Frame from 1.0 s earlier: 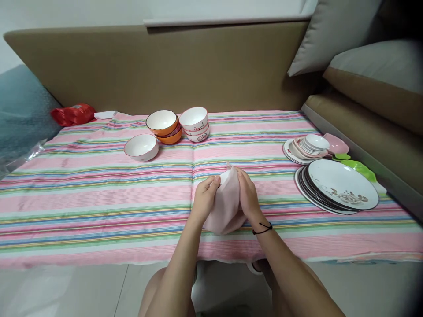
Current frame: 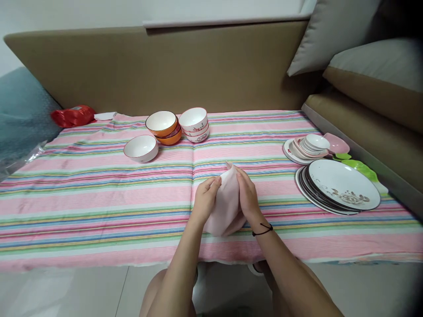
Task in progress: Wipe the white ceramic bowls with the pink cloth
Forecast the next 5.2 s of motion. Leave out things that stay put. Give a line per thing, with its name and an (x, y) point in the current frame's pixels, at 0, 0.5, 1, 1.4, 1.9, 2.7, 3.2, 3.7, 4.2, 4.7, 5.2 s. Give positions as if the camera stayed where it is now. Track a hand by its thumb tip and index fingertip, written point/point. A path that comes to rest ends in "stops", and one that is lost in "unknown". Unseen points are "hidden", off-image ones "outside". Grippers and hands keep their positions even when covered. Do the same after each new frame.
white bowl with red pattern: (221, 186) (223, 187) (223, 186) hidden hidden (218, 190) (214, 181) (236, 188) (210, 194) (208, 188) (209, 192)
left hand: (222, 177)/(218, 191) (223, 178)/(222, 191) (223, 177)/(222, 190) (222, 179)/(223, 189) (222, 179)/(222, 189) (220, 180)/(218, 192) (194, 175)/(203, 173) (211, 173)/(215, 185) (198, 174)/(197, 187) (198, 180)/(198, 182) (201, 175)/(208, 185)
right hand: (238, 174)/(230, 164) (238, 174)/(230, 165) (238, 174)/(229, 165) (232, 177)/(226, 167) (231, 178)/(224, 167) (236, 176)/(227, 167) (243, 171)/(232, 168) unknown

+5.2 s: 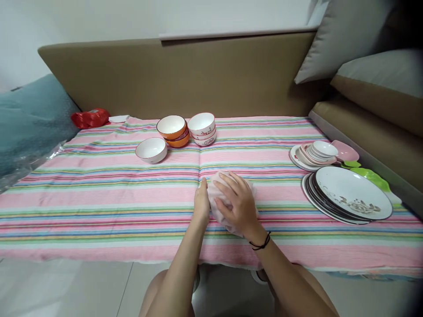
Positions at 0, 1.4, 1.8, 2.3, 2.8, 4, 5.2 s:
white bowl with red pattern: (215, 194) (227, 185) (228, 185) hidden hidden hidden (227, 185)
pink cloth: (228, 203) (237, 205) (236, 205) (234, 204) (230, 204) (232, 204) (240, 207)
left hand: (208, 176)/(215, 186) (224, 177)/(222, 189) (231, 181)/(230, 190) (231, 184)/(231, 191) (227, 179)/(226, 188) (228, 180)/(227, 189) (213, 178)/(219, 180)
right hand: (218, 197)/(213, 181) (243, 178)/(236, 169) (242, 177)/(237, 169) (235, 183)/(228, 173) (231, 186)/(226, 173) (235, 182)/(228, 172) (249, 170)/(239, 169)

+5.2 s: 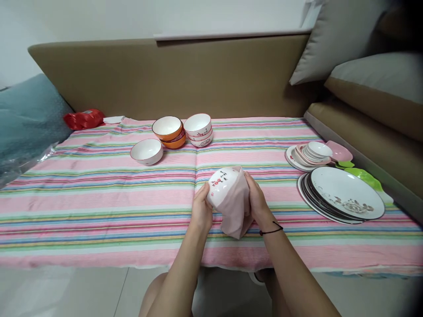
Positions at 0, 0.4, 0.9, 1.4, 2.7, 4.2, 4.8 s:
white bowl with red pattern: (223, 187) (217, 184) (215, 197) (217, 188) (212, 187) (233, 181) (217, 180)
pink cloth: (236, 209) (233, 212) (234, 217) (233, 213) (230, 206) (242, 210) (230, 215)
left hand: (208, 181)/(215, 183) (199, 180)/(207, 172) (201, 186)/(211, 184) (198, 181)/(208, 175) (194, 182)/(203, 174) (221, 186)/(233, 185) (202, 179)/(210, 175)
right hand: (245, 172)/(235, 171) (240, 173)/(232, 165) (229, 185)/(225, 175) (238, 176)/(231, 168) (239, 179)/(232, 164) (259, 174)/(253, 191) (226, 193)/(226, 196)

